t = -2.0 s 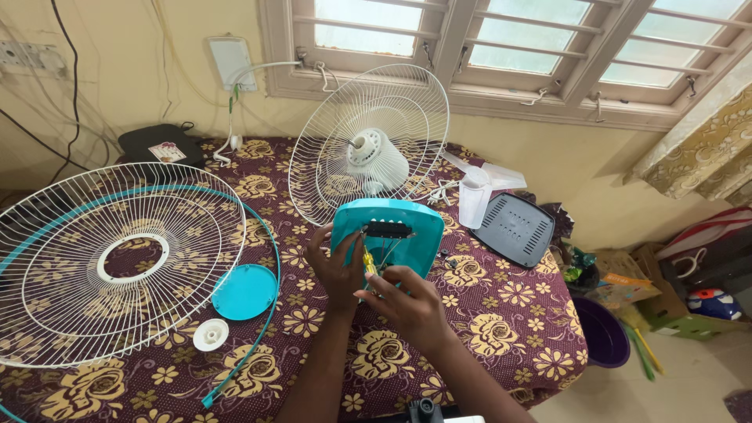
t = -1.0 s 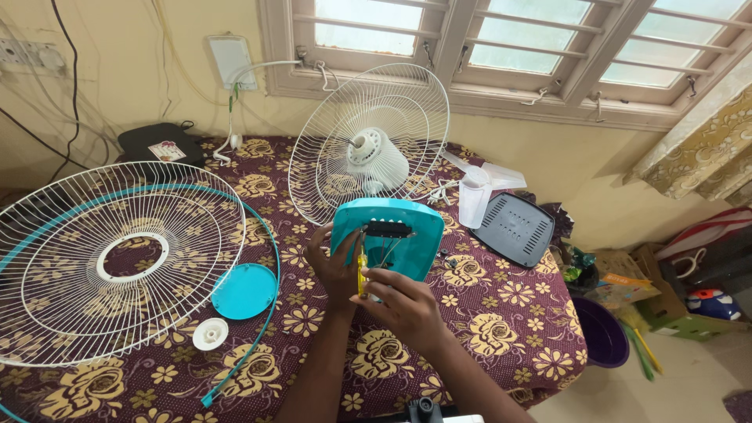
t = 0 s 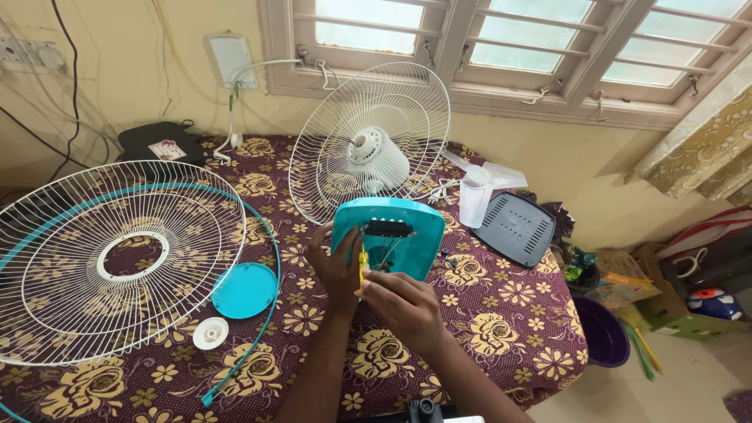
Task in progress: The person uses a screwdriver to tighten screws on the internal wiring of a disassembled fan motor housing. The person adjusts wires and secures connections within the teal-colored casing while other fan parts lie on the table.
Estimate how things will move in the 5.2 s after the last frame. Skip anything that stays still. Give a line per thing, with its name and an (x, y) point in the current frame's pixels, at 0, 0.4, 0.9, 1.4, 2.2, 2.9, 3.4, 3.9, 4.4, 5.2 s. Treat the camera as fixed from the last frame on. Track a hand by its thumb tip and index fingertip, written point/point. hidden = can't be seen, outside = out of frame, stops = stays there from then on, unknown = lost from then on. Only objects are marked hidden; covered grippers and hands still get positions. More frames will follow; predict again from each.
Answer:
right hand: (361, 297)/(364, 281) (361, 294)/(364, 278) (361, 301)/(357, 294) (366, 297)/(364, 280) (366, 297)/(359, 286) (369, 303)/(358, 285) (367, 299)/(363, 282) (366, 301)/(364, 294) (371, 297)/(383, 285) (373, 289)/(383, 279)

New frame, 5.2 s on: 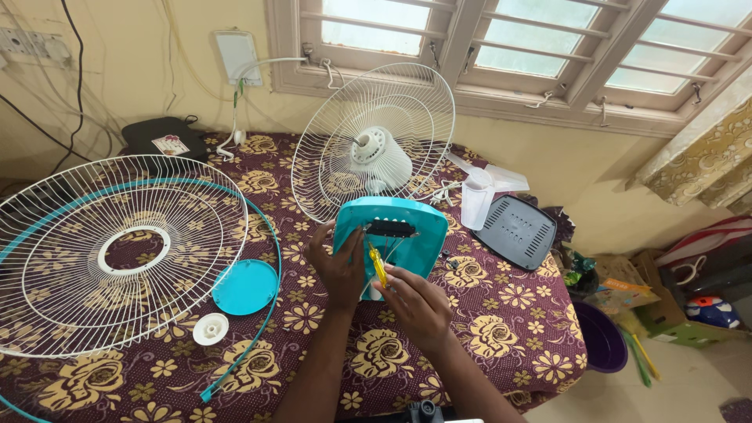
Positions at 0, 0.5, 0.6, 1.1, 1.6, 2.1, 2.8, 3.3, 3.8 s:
right hand: (375, 287)/(385, 277) (372, 288)/(381, 277) (369, 289)/(378, 278) (363, 295)/(376, 285) (373, 292)/(370, 275) (359, 307)/(379, 298) (365, 303)/(366, 287) (369, 297)/(363, 278) (370, 296)/(366, 279)

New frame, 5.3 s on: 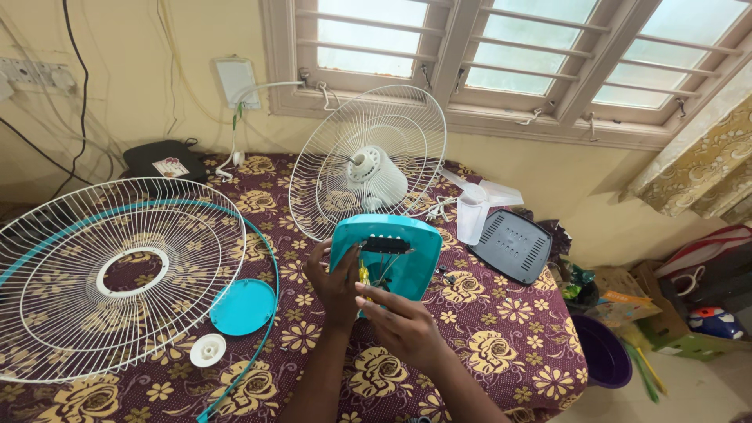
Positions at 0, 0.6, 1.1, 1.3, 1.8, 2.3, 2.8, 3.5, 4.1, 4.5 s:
left hand: (360, 255)/(357, 246) (360, 255)/(356, 245) (358, 254)/(353, 242) (358, 253)/(353, 243) (376, 261)/(362, 260) stops
right hand: (371, 317)/(359, 299) (366, 318)/(364, 305) (363, 321)/(373, 314) (363, 318)/(385, 319) (360, 318)/(372, 306) (363, 321)/(361, 306) (360, 317)/(368, 311) (356, 324)/(360, 302) stops

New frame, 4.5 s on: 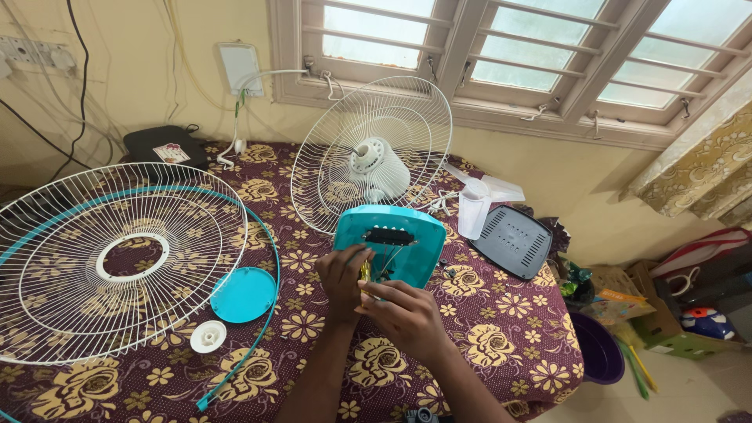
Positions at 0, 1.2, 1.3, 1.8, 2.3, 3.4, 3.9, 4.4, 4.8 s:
left hand: (377, 256)/(368, 251) (374, 264)/(368, 251) (371, 263)/(367, 249) (374, 264)/(367, 247) (374, 264)/(368, 247) (378, 267)/(370, 251) (376, 253)/(364, 245) (365, 246)/(359, 232) (365, 249)/(362, 234)
right hand: (361, 314)/(365, 299) (364, 311)/(361, 295) (366, 312)/(363, 296) (360, 314)/(361, 295) (367, 313)/(359, 299) (365, 313)/(360, 301) (355, 312)/(367, 300) (372, 299)/(368, 286) (371, 302)/(370, 287)

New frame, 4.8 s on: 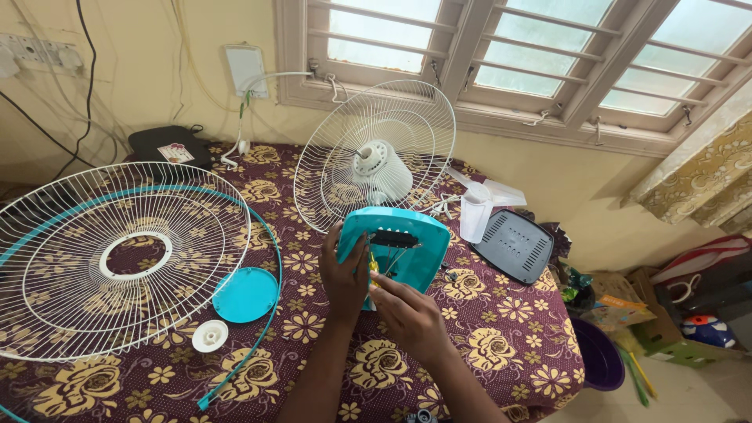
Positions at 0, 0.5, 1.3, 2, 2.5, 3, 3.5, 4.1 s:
right hand: (374, 302)/(373, 288) (365, 302)/(388, 306) (381, 296)/(375, 275) (384, 295)/(387, 290) (372, 304)/(375, 292) stops

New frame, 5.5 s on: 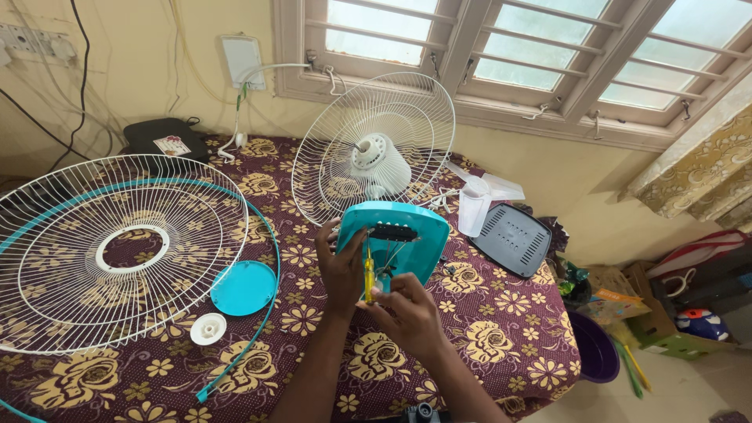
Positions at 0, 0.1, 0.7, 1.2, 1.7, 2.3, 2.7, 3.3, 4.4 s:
right hand: (364, 308)/(376, 293) (365, 306)/(377, 292) (377, 301)/(373, 287) (386, 298)/(376, 280) (380, 296)/(382, 278) (376, 305)/(396, 299) (377, 300)/(378, 288) (378, 296)/(391, 293) (366, 289)/(384, 284)

